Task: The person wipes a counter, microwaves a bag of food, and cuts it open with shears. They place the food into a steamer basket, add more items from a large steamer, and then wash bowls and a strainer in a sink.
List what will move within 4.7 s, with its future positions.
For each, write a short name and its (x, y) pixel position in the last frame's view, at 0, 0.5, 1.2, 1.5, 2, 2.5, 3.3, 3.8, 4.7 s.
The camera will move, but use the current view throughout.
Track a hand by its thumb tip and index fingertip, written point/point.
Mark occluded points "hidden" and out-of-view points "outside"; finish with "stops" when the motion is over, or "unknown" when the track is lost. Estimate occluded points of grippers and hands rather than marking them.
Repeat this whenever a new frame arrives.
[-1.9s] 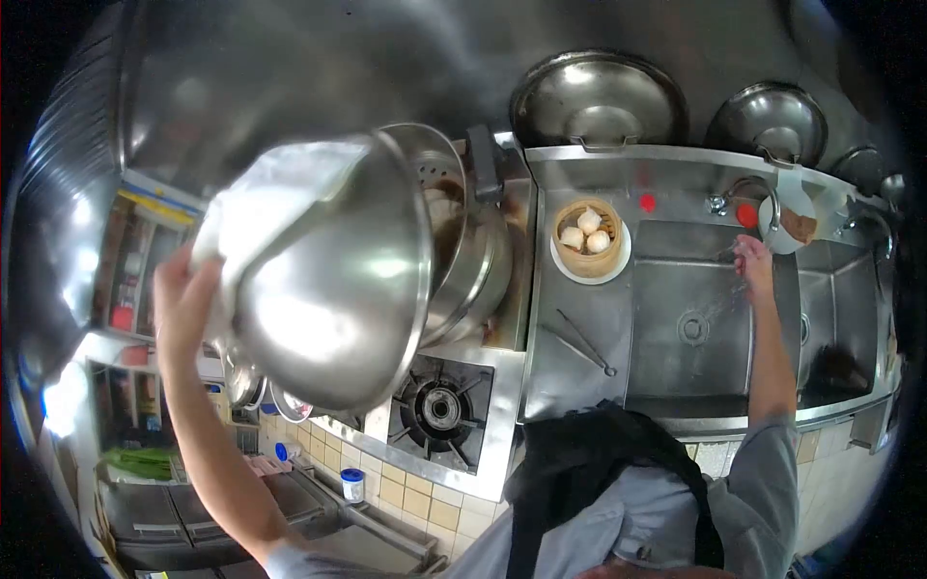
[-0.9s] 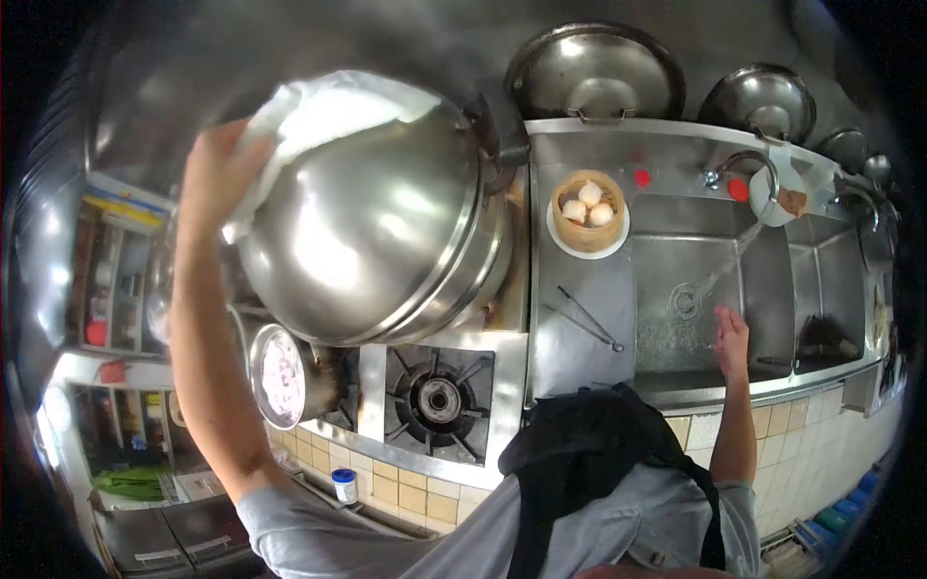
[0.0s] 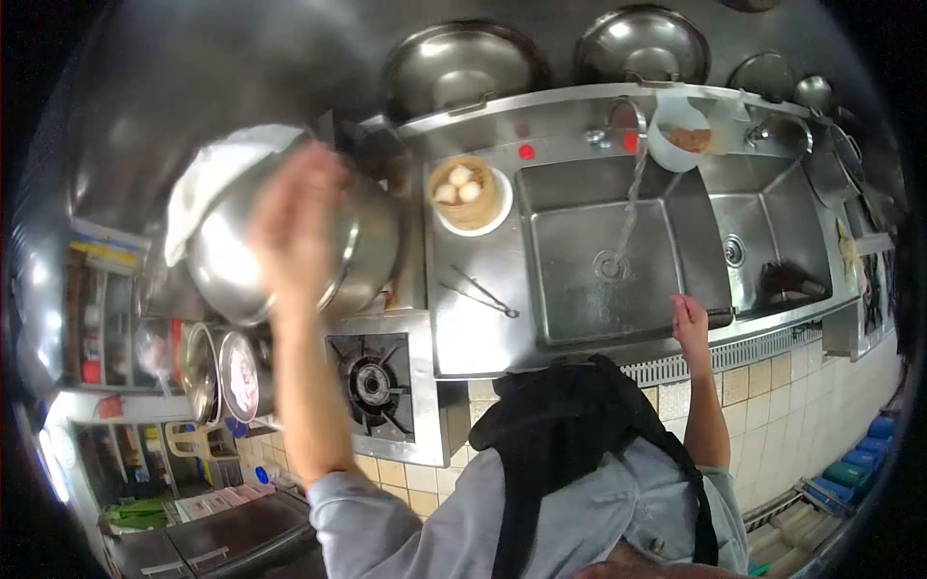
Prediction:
bamboo dumpling basket with white plate: (466, 193) (466, 193) (466, 193) (466, 193) (469, 190) (527, 200) (740, 304) (853, 405) hidden
left hand: (315, 170)/(314, 150) (638, 172)/(639, 170) (596, 137)/(592, 124) (533, 230)/(528, 230) (459, 216)/(452, 207) (503, 219)/(496, 213) (715, 283)/(721, 278) (837, 431)/(847, 386) unknown
right hand: (676, 300)/(669, 301) (667, 317)/(664, 312) (655, 300)/(654, 296) (618, 275)/(616, 272) (557, 214)/(558, 217) (568, 186)/(558, 192) (773, 331)/(760, 326) (834, 445)/(827, 431) (792, 515)/(793, 513)

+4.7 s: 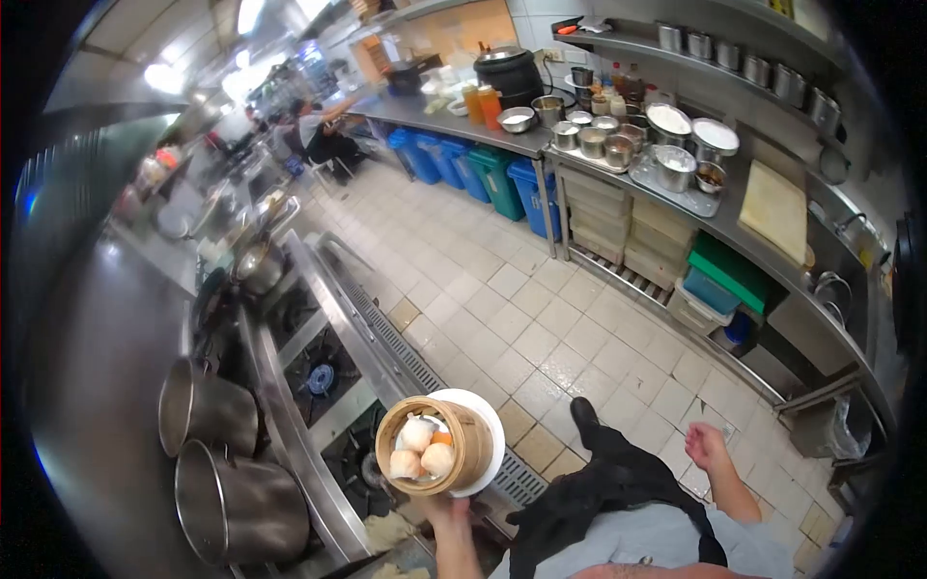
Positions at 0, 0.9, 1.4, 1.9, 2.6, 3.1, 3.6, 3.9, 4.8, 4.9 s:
bamboo dumpling basket with white plate: (433, 446) (348, 226) (340, 171) (328, 153) (332, 115) (343, 103) (354, 103) (359, 101) (364, 86) (364, 86)
left hand: (412, 466)/(417, 449) (338, 254)/(342, 251) (330, 186)/(335, 187) (322, 167)/(325, 170) (327, 125)/(330, 127) (336, 112)/(339, 112) (348, 113)/(352, 113) (354, 110)/(358, 111) (384, 87)/(388, 88) (395, 84)/(399, 84)
right hand: (696, 422)/(695, 426) (475, 214)/(477, 216) (499, 199)/(497, 201) (400, 142)/(401, 147) (406, 119)/(407, 122) (398, 98)/(398, 100) (399, 97)/(400, 100) (391, 99)/(392, 102) (392, 118)/(394, 120) (392, 126)/(394, 129)

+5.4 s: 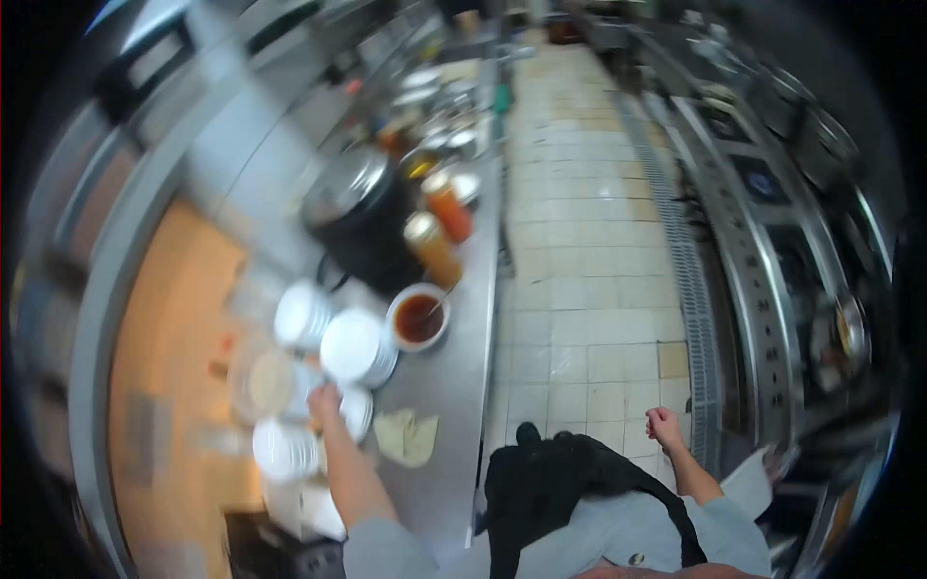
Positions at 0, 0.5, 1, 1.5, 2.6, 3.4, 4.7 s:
empty white plate: (352, 345) (352, 345) (348, 343) (343, 343) (464, 197) (540, 92) (555, 35)
left hand: (332, 383)/(333, 388) (334, 367)/(330, 373) (331, 363)/(328, 371) (327, 361)/(330, 368) (423, 203)/(423, 210) (519, 93)/(521, 101) (544, 34)/(543, 40)
right hand: (649, 411)/(646, 416) (623, 427)/(621, 432) (598, 408)/(598, 412) (592, 408)/(594, 411) (651, 338)/(648, 346) (655, 171)/(658, 178) (610, 54)/(611, 58)

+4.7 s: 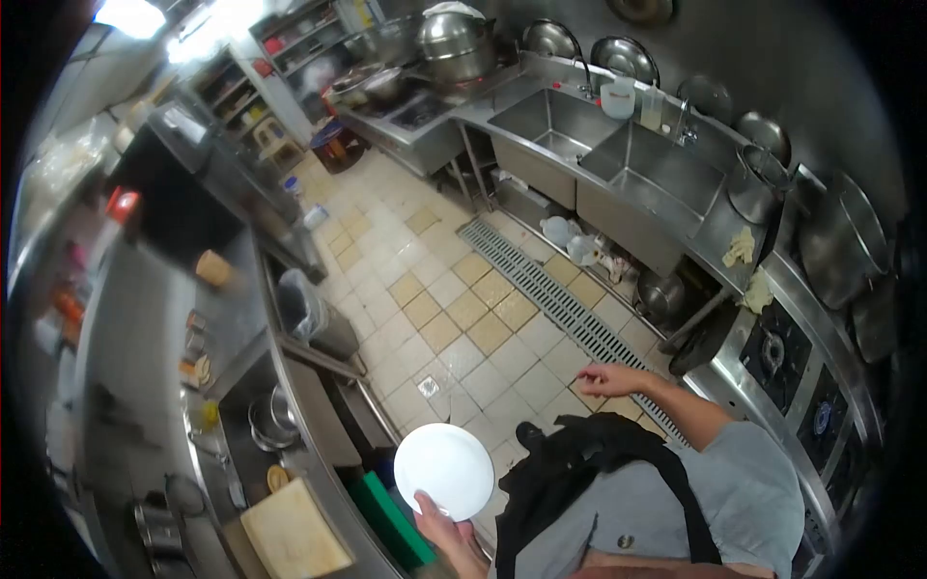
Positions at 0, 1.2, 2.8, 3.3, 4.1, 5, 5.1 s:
empty white plate: (443, 472) (409, 166) (529, 87) hidden hidden hidden hidden
left hand: (417, 494)/(419, 483) (385, 168)/(390, 172) (421, 200)/(423, 214) (466, 248)/(474, 259) (405, 333)/(412, 344) (324, 412)/(331, 421) (308, 445)/(314, 452)
right hand: (585, 387)/(581, 377) (426, 163)/(424, 169) (528, 97)/(529, 92) (475, 87)/(474, 86) (329, 232)/(331, 239) (260, 366)/(262, 371) (262, 374)/(263, 378)

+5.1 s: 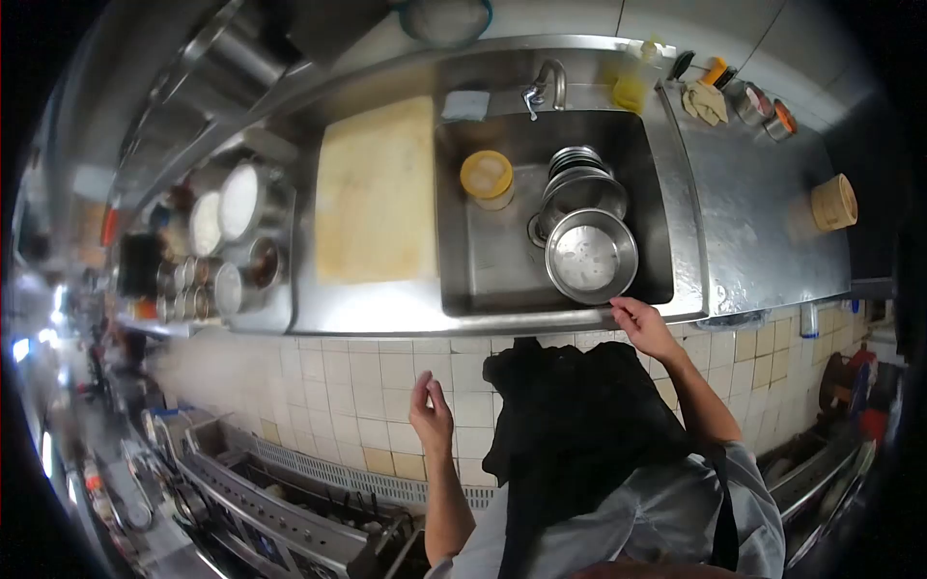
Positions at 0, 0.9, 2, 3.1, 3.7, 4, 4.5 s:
deep steel bowl: (591, 256) (592, 249) (576, 185) (568, 183) (575, 200) (568, 201) (559, 172)
left hand: (434, 383)/(428, 376) (526, 108)/(528, 121) (564, 155)/(565, 137) (581, 129)/(584, 129) (530, 192)/(522, 197) (515, 177)/(523, 162) (546, 183)/(578, 166)
right hand: (617, 313)/(615, 302) (615, 247)/(626, 223) (596, 170)/(586, 148) (597, 221)/(593, 222) (603, 241)/(600, 237) (587, 244)/(589, 243) (614, 255)/(627, 236)

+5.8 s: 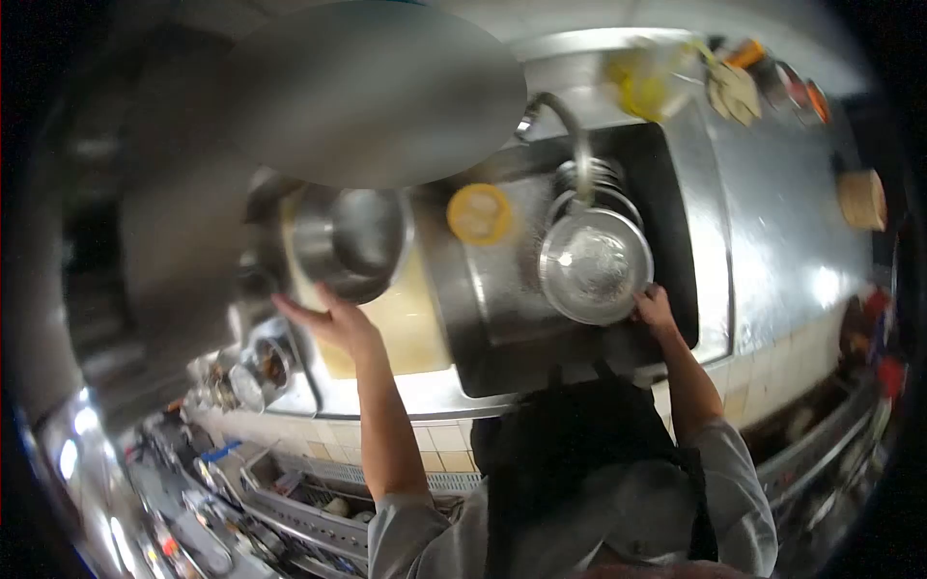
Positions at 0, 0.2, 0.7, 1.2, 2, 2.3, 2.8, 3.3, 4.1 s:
perforated steel colander bowl: (595, 266) (588, 279) (605, 265) (591, 255) (571, 331) (356, 254) (343, 223) stops
steel mesh strainer: (594, 203) (594, 203) hidden hidden (608, 243) (622, 287) (579, 316) (538, 247) (518, 258)
left hand: (319, 283)/(285, 292) (502, 266)/(499, 239) (582, 208)/(592, 195) (568, 231)/(588, 206) (554, 368)/(578, 346) (324, 323)/(278, 305) (310, 280)/(265, 294) (490, 261)/(470, 251) (465, 264)/(470, 266)
right hand: (635, 297)/(635, 296) (628, 307)/(624, 308) (631, 301)/(625, 295) (636, 278)/(641, 249) (646, 251)/(642, 225) (663, 278)/(653, 253) (649, 300)/(639, 270) (599, 252)/(602, 222) (555, 232)/(554, 204)

